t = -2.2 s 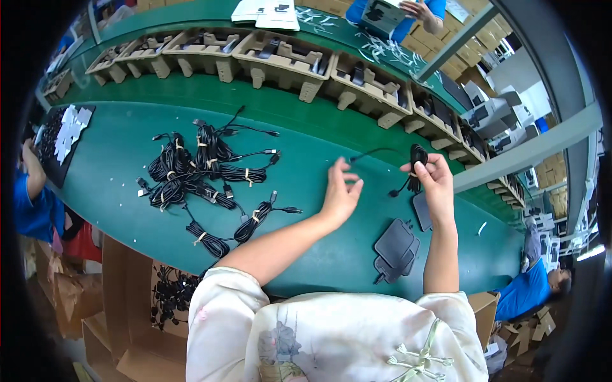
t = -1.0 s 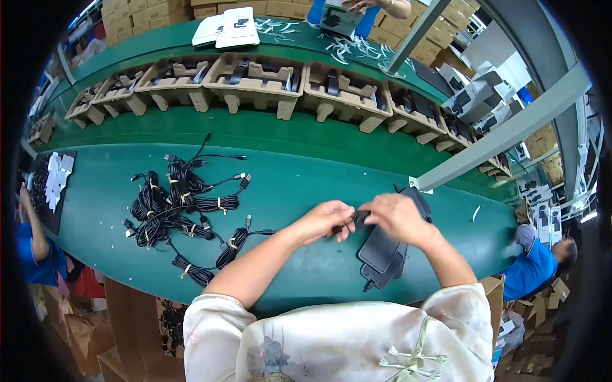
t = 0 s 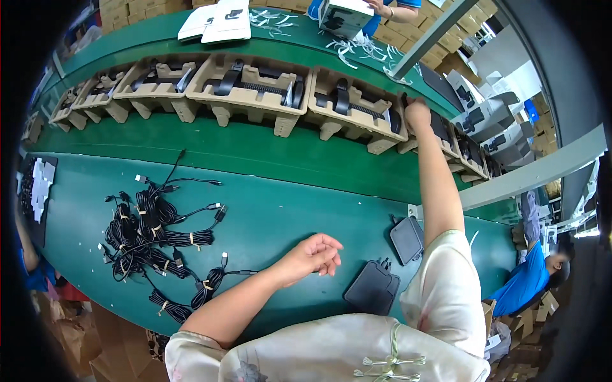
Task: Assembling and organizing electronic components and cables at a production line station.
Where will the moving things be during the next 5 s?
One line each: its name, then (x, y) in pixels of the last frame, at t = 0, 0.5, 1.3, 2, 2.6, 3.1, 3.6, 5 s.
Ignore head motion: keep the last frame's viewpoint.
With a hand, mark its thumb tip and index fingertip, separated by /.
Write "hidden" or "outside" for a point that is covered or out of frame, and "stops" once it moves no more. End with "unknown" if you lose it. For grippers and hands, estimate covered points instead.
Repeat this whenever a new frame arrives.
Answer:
coiled black USB cable: (189, 238) (189, 238) (189, 238) (189, 238) (189, 238) (189, 238) (189, 238) (309, 244)
flat black plastic plate: (369, 285) (369, 285) (369, 285) (359, 243) (412, 117) (377, 99) (386, 116) (386, 116)
left hand: (335, 250)/(340, 248) (333, 249)/(339, 247) (331, 244)/(336, 242) (341, 248)/(340, 229) (321, 232)/(323, 216) (319, 229)/(322, 216) (330, 227)/(330, 219) (314, 207)/(327, 209)
right hand: (407, 98)/(414, 101) (408, 108)/(412, 106) (399, 185)/(405, 171) (380, 245)/(380, 229) (429, 98)/(425, 94) (380, 83)/(381, 80) (277, 131)/(275, 124) (325, 211)/(327, 188)

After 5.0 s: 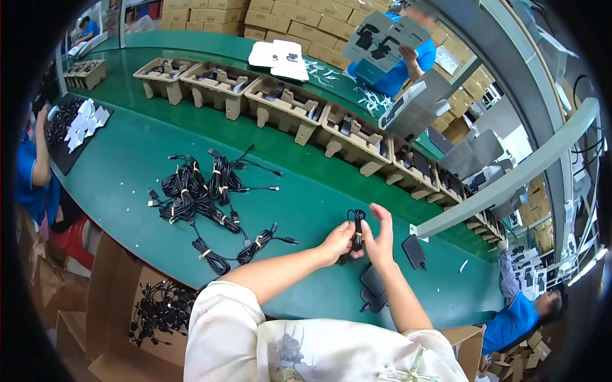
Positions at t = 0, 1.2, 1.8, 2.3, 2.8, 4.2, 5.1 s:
coiled black USB cable: (358, 230) (420, 156) (401, 145) (404, 150) hidden hidden hidden
flat black plastic plate: (374, 281) (374, 281) (374, 281) (374, 281) (374, 281) (403, 145) (403, 152)
left hand: (357, 221)/(365, 227) (350, 228)/(345, 219) (347, 234)/(342, 221) (343, 236)/(342, 226) (346, 234)/(347, 227) (348, 231)/(349, 229) (353, 232)/(354, 230)
right hand: (367, 222)/(373, 203) (421, 157)/(426, 153) (400, 150)/(407, 146) (401, 153)/(406, 151) (398, 174)/(408, 166) (410, 142)/(412, 153) (313, 178)/(308, 169)

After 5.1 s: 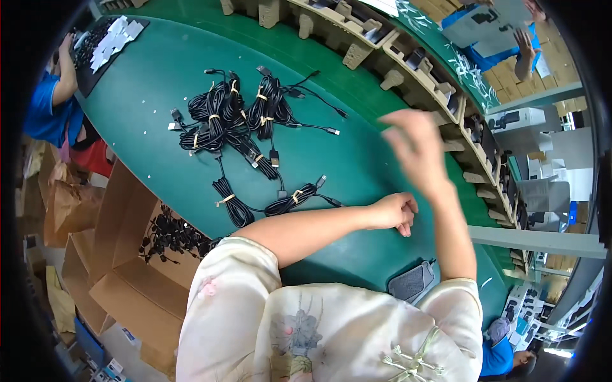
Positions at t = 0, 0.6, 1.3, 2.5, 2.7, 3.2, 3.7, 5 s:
coiled black USB cable: (293, 199) (402, 173) (448, 218) (407, 230) (404, 232) (441, 199) (500, 149) hidden
left hand: (411, 216)/(413, 213) (413, 231)/(414, 225) (419, 204)/(438, 179) (416, 213)/(408, 229) (417, 215)/(406, 231) (406, 185)/(409, 195) (404, 188)/(405, 191) (405, 196)/(406, 197)
right hand: (394, 138)/(392, 125) (396, 181)/(398, 168) (448, 219)/(447, 212) (409, 237)/(416, 210) (405, 242)/(413, 212) (440, 207)/(443, 194) (499, 144)/(502, 147) (486, 140)/(489, 142)

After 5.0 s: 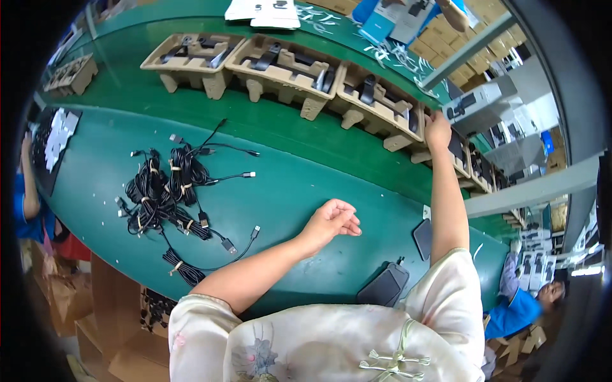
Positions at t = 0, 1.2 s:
flat black plastic plate: (382, 288) (407, 211)
right hand: (428, 117)/(432, 118) (419, 220)/(418, 217)

